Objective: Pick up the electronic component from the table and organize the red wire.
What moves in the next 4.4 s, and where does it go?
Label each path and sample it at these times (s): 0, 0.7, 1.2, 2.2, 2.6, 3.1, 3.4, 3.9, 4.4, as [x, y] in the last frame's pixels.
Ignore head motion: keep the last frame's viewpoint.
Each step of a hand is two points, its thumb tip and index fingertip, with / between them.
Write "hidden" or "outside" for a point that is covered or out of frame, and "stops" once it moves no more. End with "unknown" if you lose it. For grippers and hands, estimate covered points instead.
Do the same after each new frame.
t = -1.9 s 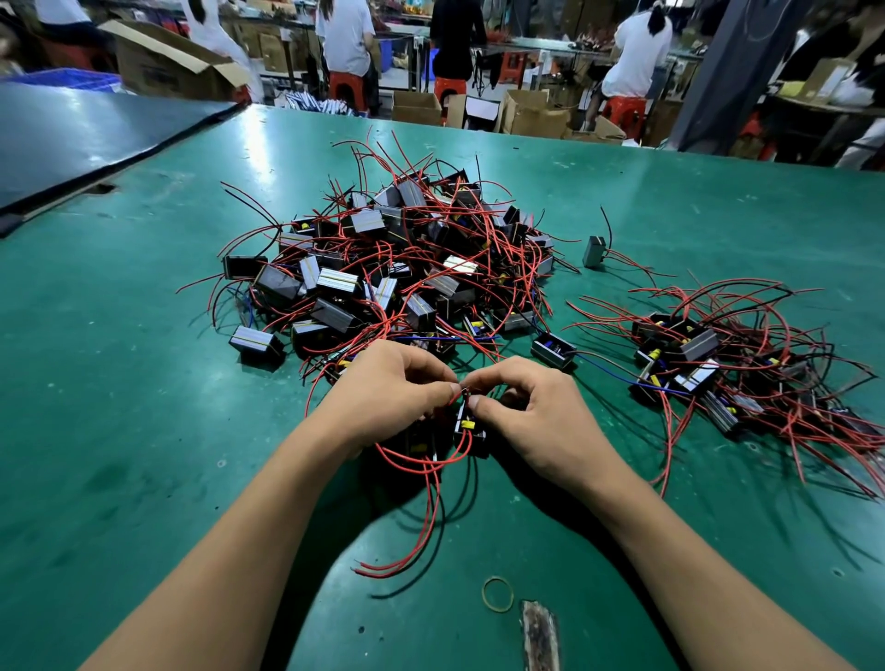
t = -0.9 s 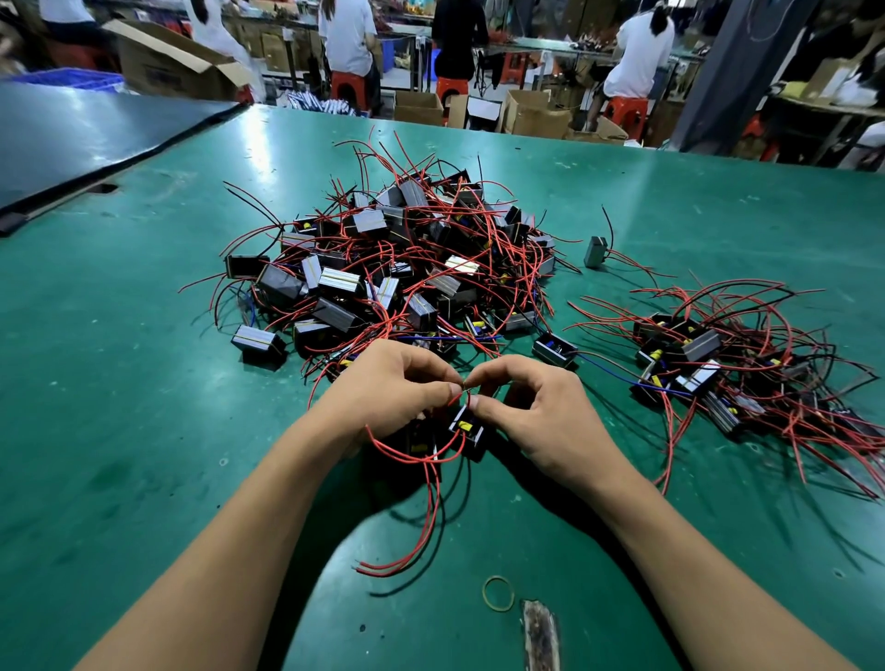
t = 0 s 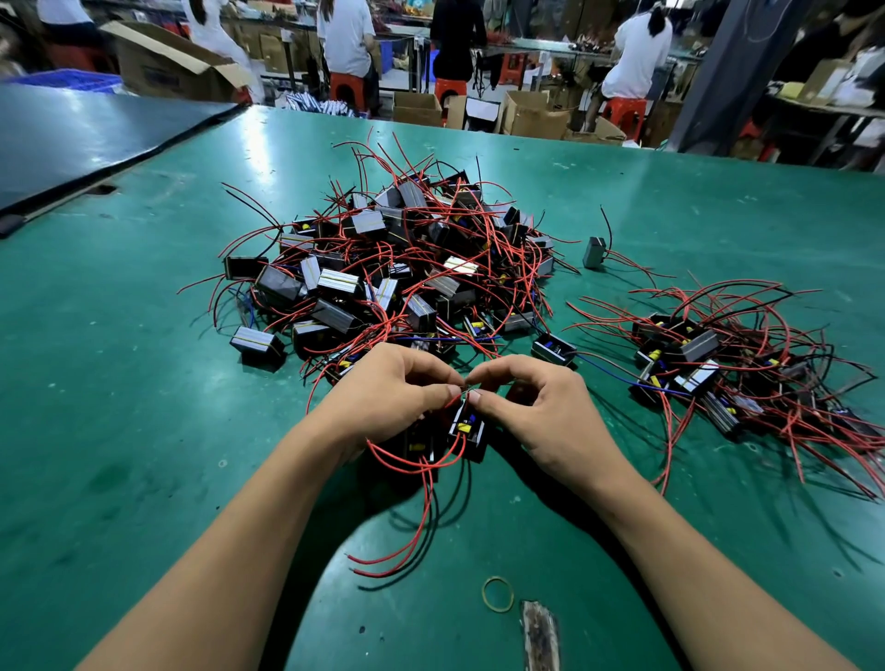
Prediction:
right hand: [471, 398]/[472, 387] [473, 399]/[476, 387] [481, 389]/[468, 376] [483, 388]/[478, 371] [479, 388]/[477, 382] [481, 387]/[483, 406] [482, 397]/[479, 388] [481, 388]/[482, 389] [478, 389]/[476, 380]

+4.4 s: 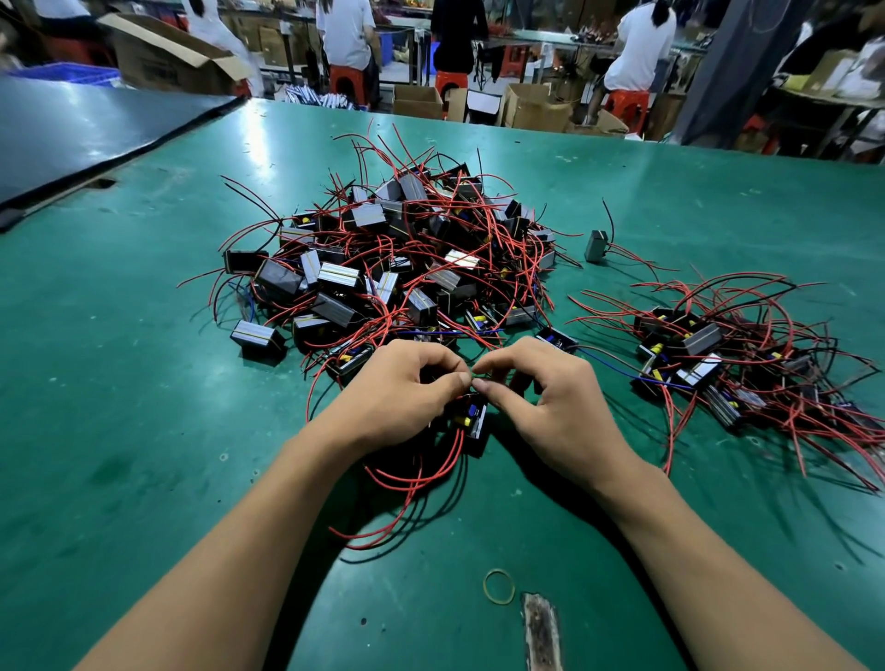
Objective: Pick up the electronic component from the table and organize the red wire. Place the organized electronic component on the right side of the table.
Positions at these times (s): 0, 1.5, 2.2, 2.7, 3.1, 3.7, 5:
pair of black modules with red wires: [458, 419] [477, 396] [483, 375] [486, 358] [616, 282] [734, 328] hidden
left hand: [466, 372]/[470, 386] [465, 359]/[475, 363] [466, 359]/[467, 355] [453, 339]/[454, 328] [460, 340]/[474, 352] [462, 361]/[472, 367] [454, 368]/[462, 383]
right hand: [477, 383]/[475, 373] [509, 348]/[511, 353] [511, 334]/[477, 352] [482, 368]/[467, 346] [616, 277]/[627, 269] [728, 301]/[748, 319] [406, 314]/[424, 290]

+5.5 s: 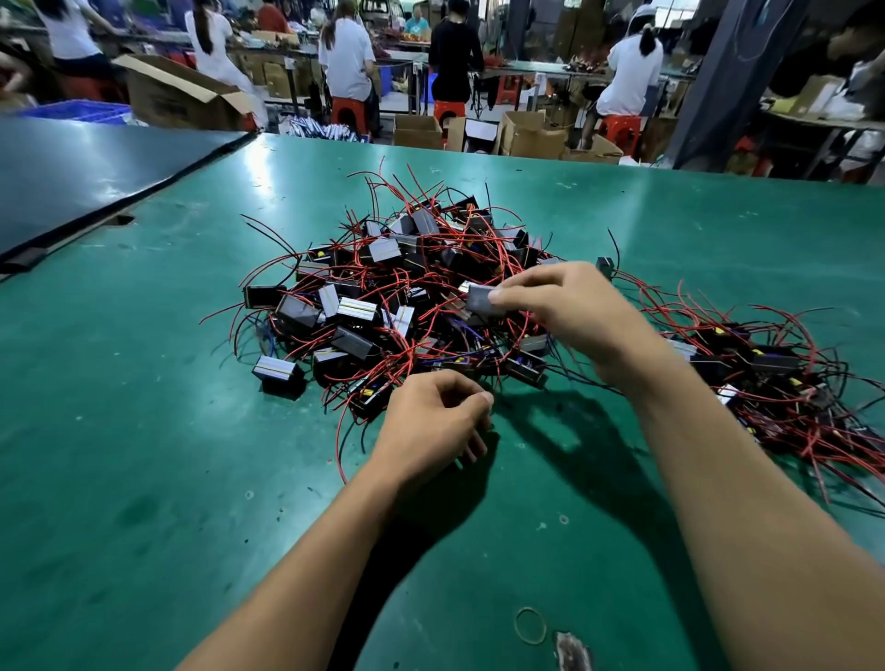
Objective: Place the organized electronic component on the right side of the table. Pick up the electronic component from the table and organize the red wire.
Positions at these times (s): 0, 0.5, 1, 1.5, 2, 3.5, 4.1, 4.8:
grey-black module with red wires: [484, 300] [505, 351] [488, 412] [484, 421] [481, 453] [463, 472] [450, 467] [436, 481]
black module with blue and red wires: [524, 367] [527, 368] [530, 369] [552, 410] [547, 459] [542, 498] [541, 498] [557, 497]
left hand: [483, 396]/[488, 408] [489, 333]/[510, 362] [485, 389]/[494, 393] [492, 399]/[499, 403] [495, 416]/[506, 401] [510, 387]/[509, 388] [499, 379]/[507, 382] [497, 373]/[505, 364]
right hand: [488, 294]/[492, 300] [496, 375]/[503, 340] [544, 364]/[554, 356] [540, 429]/[585, 417] [516, 441]/[536, 435] [538, 398]/[568, 392] [514, 386]/[512, 379] [523, 372]/[516, 377]

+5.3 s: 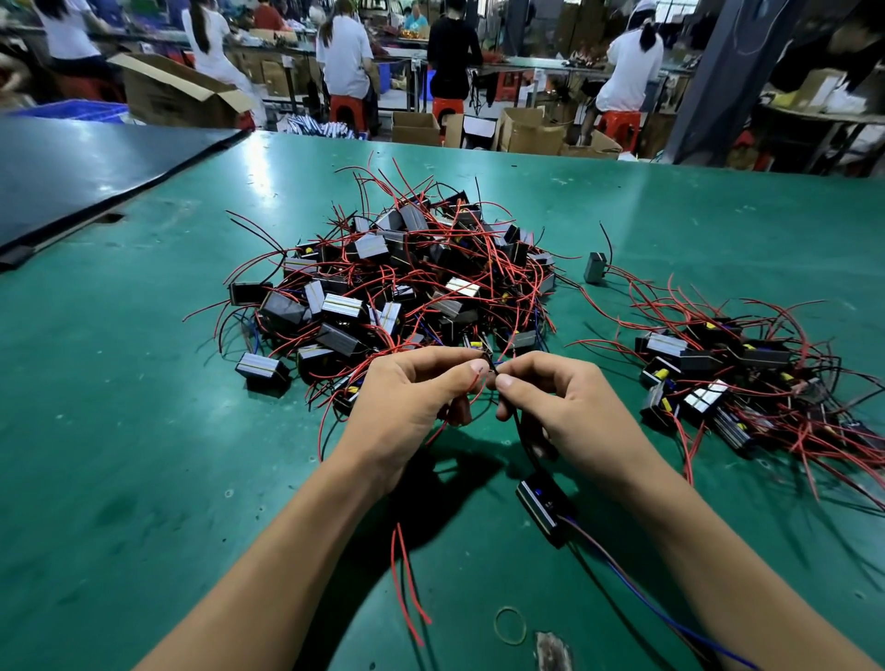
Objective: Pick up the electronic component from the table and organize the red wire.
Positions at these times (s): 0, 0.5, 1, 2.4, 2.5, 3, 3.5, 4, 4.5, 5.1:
grey-black module with red wires: [415, 477] [414, 483] [399, 492] [392, 502] [392, 497] [385, 494] [387, 499] [377, 497] [379, 500] [384, 474]
black module with blue and red wires: [545, 506] [558, 520] [565, 533] [583, 552] [580, 550] [572, 544] stops
left hand: [485, 368]/[488, 364] [491, 373]/[498, 375] [491, 384]/[495, 394] [492, 400]/[496, 406] [488, 396]/[494, 403] [488, 391]/[494, 399] [490, 402]/[490, 413] [483, 402]/[485, 414] [486, 402]/[489, 411] [433, 396]/[458, 384]
right hand: [497, 377]/[491, 386] [503, 366]/[490, 334] [499, 373]/[503, 383] [501, 388]/[509, 402] [499, 387]/[508, 393] [497, 379]/[495, 376] [498, 391]/[507, 413] [498, 395]/[490, 390] [496, 396]/[501, 409] [539, 362]/[553, 367]

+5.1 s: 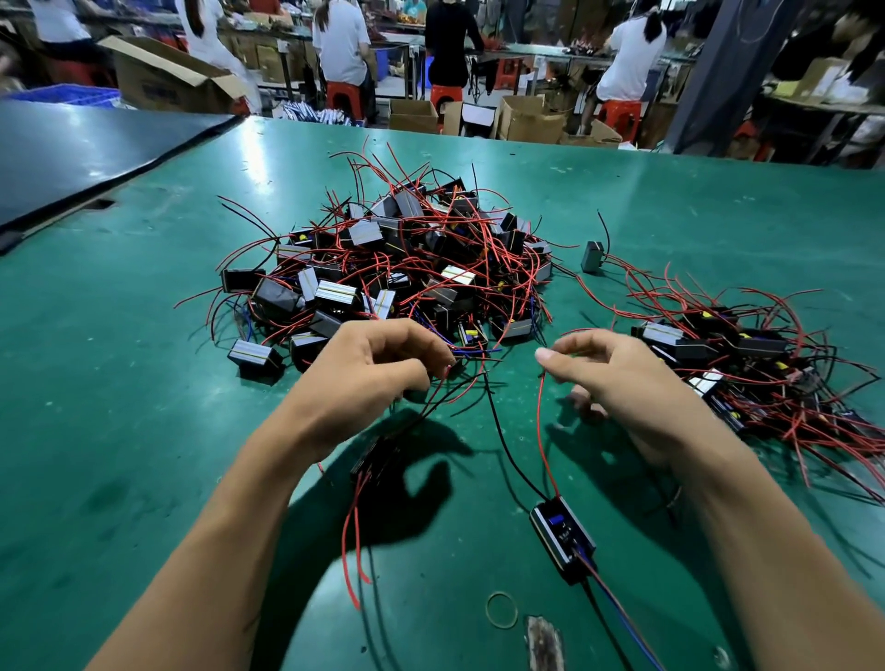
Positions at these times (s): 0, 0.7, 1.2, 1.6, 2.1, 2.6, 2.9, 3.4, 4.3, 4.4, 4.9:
black module with blue and red wires: [563, 535] [551, 510] [553, 513] [554, 512] [556, 515] [552, 514] [556, 516] [560, 518] [572, 536] stops
left hand: [426, 383]/[451, 371] [465, 358]/[468, 361] [470, 363]/[476, 368] [477, 373]/[479, 370] [473, 369]/[480, 371] [468, 365]/[478, 370] [470, 369]/[477, 376] [474, 374]/[479, 383] [474, 385]/[473, 397] stops
right hand: [533, 350]/[547, 355] [501, 371]/[501, 362] [486, 376]/[478, 372] [483, 375]/[485, 375] [480, 379]/[488, 373] [482, 378]/[475, 350] [487, 371]/[476, 355] [488, 368]/[485, 365] [487, 383]/[491, 394] [491, 386]/[488, 380] [488, 387]/[479, 370]

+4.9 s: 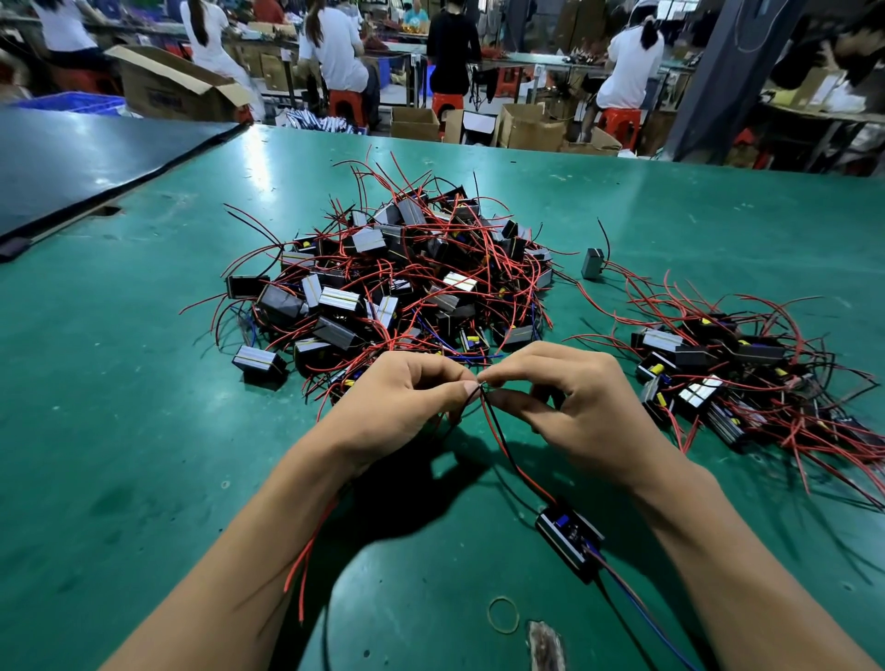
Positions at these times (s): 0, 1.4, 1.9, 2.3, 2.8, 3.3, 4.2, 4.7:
grey-black module with red wires: hidden hidden hidden hidden hidden [419, 438] [552, 384] hidden
black module with blue and red wires: [570, 538] [566, 538] [568, 540] [570, 541] [571, 544] [565, 520] [597, 428] hidden
left hand: [472, 388]/[477, 403] [476, 388]/[476, 404] [473, 388]/[473, 406] [474, 393]/[475, 409] [478, 393]/[476, 404] [466, 369]/[479, 396] [507, 426]/[535, 422] [475, 400]/[493, 393]
right hand: [491, 393]/[481, 376] [484, 387]/[487, 389] [485, 397]/[485, 393] [487, 395]/[484, 385] [484, 390]/[487, 397] [527, 356]/[533, 365] [587, 316]/[589, 291] [546, 393]/[535, 380]

